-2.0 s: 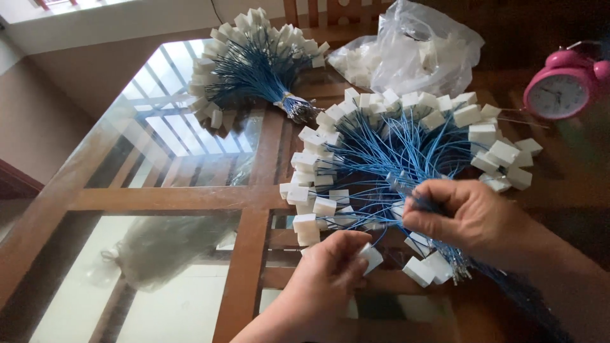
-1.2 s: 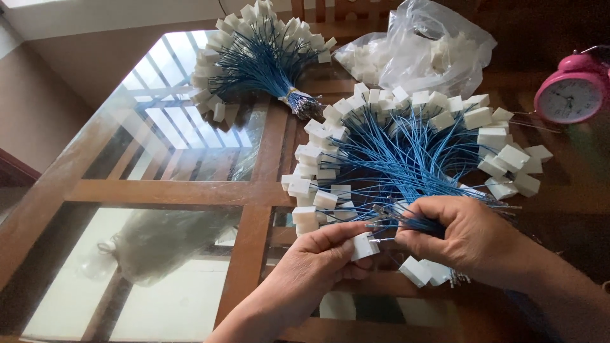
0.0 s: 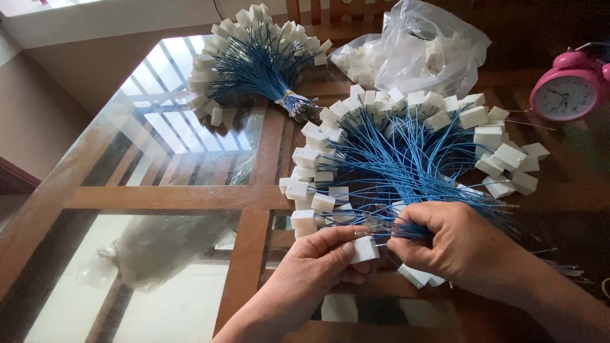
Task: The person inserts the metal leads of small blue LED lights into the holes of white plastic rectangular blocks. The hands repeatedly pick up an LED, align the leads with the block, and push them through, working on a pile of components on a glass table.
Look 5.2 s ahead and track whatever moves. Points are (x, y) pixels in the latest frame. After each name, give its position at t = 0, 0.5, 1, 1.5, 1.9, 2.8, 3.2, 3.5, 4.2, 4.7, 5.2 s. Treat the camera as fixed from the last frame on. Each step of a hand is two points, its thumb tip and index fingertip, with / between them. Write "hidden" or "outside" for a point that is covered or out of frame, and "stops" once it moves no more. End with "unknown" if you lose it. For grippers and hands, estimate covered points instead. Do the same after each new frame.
handful of loose blue wires with metal tips: (408, 231) (404, 237) (404, 235) (397, 236) (395, 223) (414, 189) (412, 203) (414, 206) (458, 170) (412, 215) (405, 219)
white plastic block: (364, 250) (366, 252) (364, 250) (369, 253) (358, 249) (340, 260) hidden hidden hidden hidden hidden
white plastic block: (413, 275) (413, 275) (413, 275) (413, 275) (413, 275) (413, 275) (413, 275) (413, 275) (413, 270) (361, 252) (361, 251)
left hand: (353, 243)/(371, 231) (355, 246)/(373, 233) (352, 244)/(369, 229) (360, 253)/(374, 232) (343, 249)/(361, 231) (429, 289)/(401, 264) (395, 204)/(395, 200) (397, 209)/(398, 216) (433, 284)/(405, 251) (363, 257)/(375, 245) (364, 247)/(363, 250)
right hand: (392, 245)/(408, 254) (388, 253)/(397, 260) (384, 249)/(392, 255) (386, 249)/(399, 260) (387, 238)/(381, 251) (416, 199)/(418, 204) (407, 210)/(411, 221) (410, 212)/(413, 220) (437, 189)/(438, 205) (394, 235)/(392, 248) (387, 233)/(384, 246)

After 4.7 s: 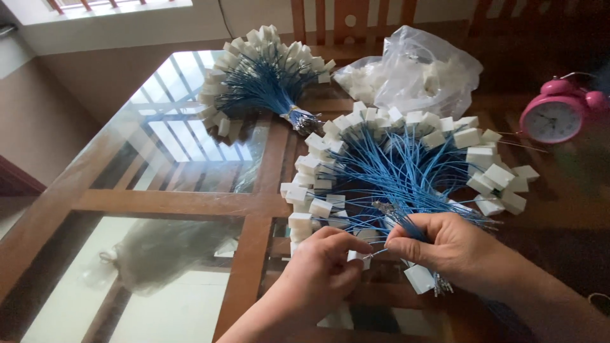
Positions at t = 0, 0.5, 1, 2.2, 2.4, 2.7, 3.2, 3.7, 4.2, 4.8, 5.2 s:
handful of loose blue wires with metal tips: (408, 226) (401, 230) (416, 219) (416, 226) (413, 227) (412, 230) (406, 234) (403, 236) (394, 250) (388, 241) (406, 206)
white plastic block: (358, 259) (359, 258) (359, 257) (370, 262) (363, 260) (363, 262) (365, 263) (366, 263) (366, 265) (361, 258) (330, 234)
left hand: (361, 264)/(372, 253) (362, 254)/(361, 257) (360, 264)/(365, 240) (358, 259)/(371, 252) (359, 260)/(360, 236) (359, 263)/(358, 236) (361, 263)/(359, 236) (364, 264)/(360, 237) (363, 267)/(359, 242) (362, 263)/(363, 238) (327, 236)/(339, 220)
right hand: (390, 244)/(388, 257) (384, 242)/(381, 256) (397, 240)/(399, 246) (396, 236)/(395, 248) (395, 235)/(393, 251) (393, 241)/(399, 255) (389, 248)/(404, 261) (388, 250)/(398, 263) (377, 258)/(387, 272) (378, 249)/(388, 268) (403, 219)/(400, 237)

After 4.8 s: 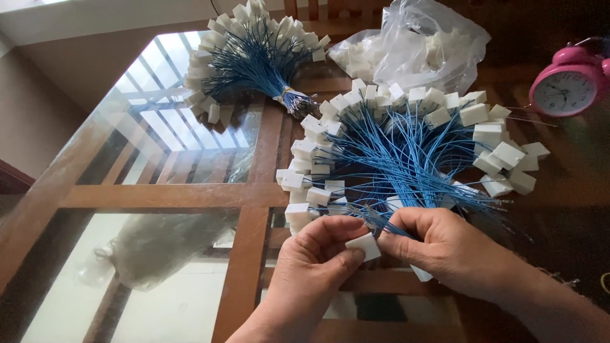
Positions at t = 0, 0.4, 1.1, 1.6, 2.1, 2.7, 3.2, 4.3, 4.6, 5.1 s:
handful of loose blue wires with metal tips: (391, 228) (410, 191) (412, 213) (432, 197) (427, 195) (431, 204) (436, 205) (425, 224) (426, 222) (420, 226)
white plastic block: (363, 248) (329, 224) hidden hidden hidden hidden hidden hidden hidden hidden
white plastic block: (421, 273) (421, 273) (421, 273) (421, 273) (421, 273) (421, 273) (426, 268) (379, 259) (371, 252) (374, 253)
left hand: (364, 252)/(365, 227) (326, 226)/(338, 208) (369, 220)/(365, 194) (376, 192)/(387, 196) (392, 218)/(392, 211) (393, 220)/(392, 217) (438, 294)/(407, 264) (385, 275)/(391, 247) (368, 261)/(369, 226) (369, 262)/(366, 220)
right hand: (380, 236)/(391, 256) (407, 204)/(404, 223) (404, 223)/(425, 249) (414, 203)/(414, 227) (412, 207)/(412, 224) (410, 217)/(411, 227) (421, 217)/(433, 237) (409, 238)/(424, 257) (404, 236)/(424, 256) (400, 242)/(421, 256)

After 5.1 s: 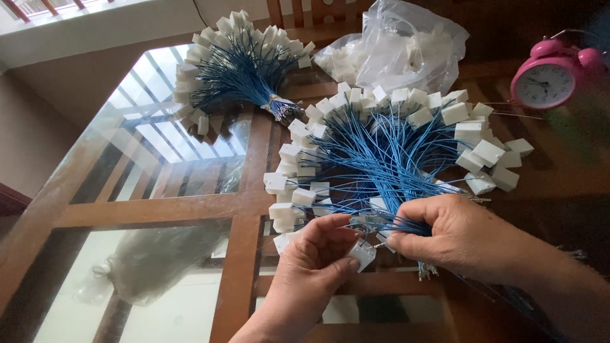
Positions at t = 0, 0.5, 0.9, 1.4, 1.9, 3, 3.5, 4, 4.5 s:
handful of loose blue wires with metal tips: (405, 226) (398, 234) (392, 236) (384, 235) (384, 233) (409, 221) (444, 185) (410, 210) (419, 196)
white plastic block: (361, 254) (365, 258) (369, 264) (364, 262) (363, 262) hidden hidden hidden hidden
white plastic block: hidden hidden hidden hidden hidden (390, 238) (387, 239) (367, 242) (334, 252)
left hand: (356, 263)/(353, 222) (366, 266)/(358, 223) (369, 268)/(360, 225) (361, 264)/(357, 223) (360, 265)/(354, 225) (376, 253)/(368, 253) (388, 249)/(382, 231) (371, 250)/(368, 226) (347, 263)/(365, 240)
right hand: (387, 242)/(407, 255) (383, 252)/(406, 262) (378, 253)/(399, 264) (373, 249)/(388, 267) (373, 246)/(378, 263) (401, 234)/(419, 253) (414, 208)/(432, 182) (393, 236)/(407, 189) (411, 225)/(411, 183)

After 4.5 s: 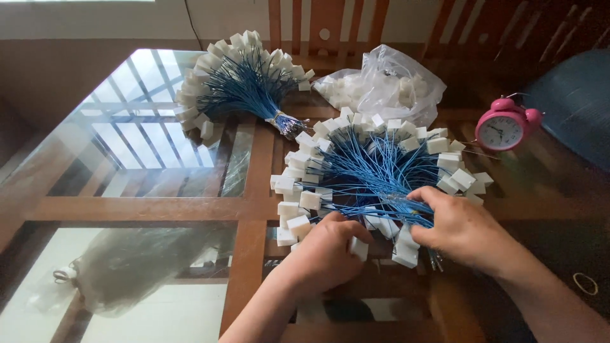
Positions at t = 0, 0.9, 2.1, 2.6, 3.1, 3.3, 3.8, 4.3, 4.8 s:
handful of loose blue wires with metal tips: (417, 209) (385, 225) (392, 219) (391, 218) (396, 211) (392, 205) (389, 206) (388, 209) (381, 214)
white plastic block: (358, 249) (343, 243) (357, 235) (360, 234) (358, 230) stops
left hand: (361, 263)/(375, 243) (356, 237)/(363, 233) (356, 230)/(362, 231) (357, 232)/(361, 230) (357, 247)/(349, 222) (349, 241)/(354, 220) (349, 234)/(351, 216) stops
right hand: (412, 232)/(409, 198) (381, 229)/(385, 242) (373, 227)/(376, 240) (374, 226)/(378, 239) (378, 223)/(385, 234) (374, 220)/(383, 227) (372, 214)/(372, 204) (370, 219)/(380, 229) (366, 223)/(373, 237)

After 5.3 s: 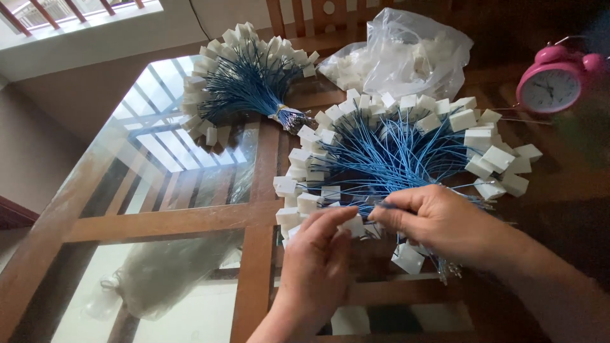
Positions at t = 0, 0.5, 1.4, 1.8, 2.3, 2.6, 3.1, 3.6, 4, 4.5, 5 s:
handful of loose blue wires with metal tips: (389, 207) (427, 174) (387, 211) (381, 222) (394, 225) (392, 232) (409, 208) (413, 213) (406, 216) (401, 219) (397, 224)
white plastic block: (408, 258) (408, 258) (385, 274) (362, 265) (348, 257) (358, 272) (353, 259) (365, 261) stops
left hand: (342, 234)/(355, 210) (317, 224)/(332, 198) (406, 285)/(368, 240) (375, 287)/(359, 228) (364, 271)/(359, 233) (359, 243)/(364, 245) (360, 258)/(356, 229) (376, 271)/(360, 242) (364, 262)/(366, 234) stops
right hand: (372, 216)/(398, 236) (414, 182)/(394, 190) (381, 222)/(387, 235) (375, 236)/(390, 246) (377, 243)/(391, 257) (375, 250)/(397, 260) (387, 227)/(394, 230) (389, 231)/(400, 239) (390, 238)/(401, 244) (387, 242)/(398, 252) (385, 247)/(395, 256)

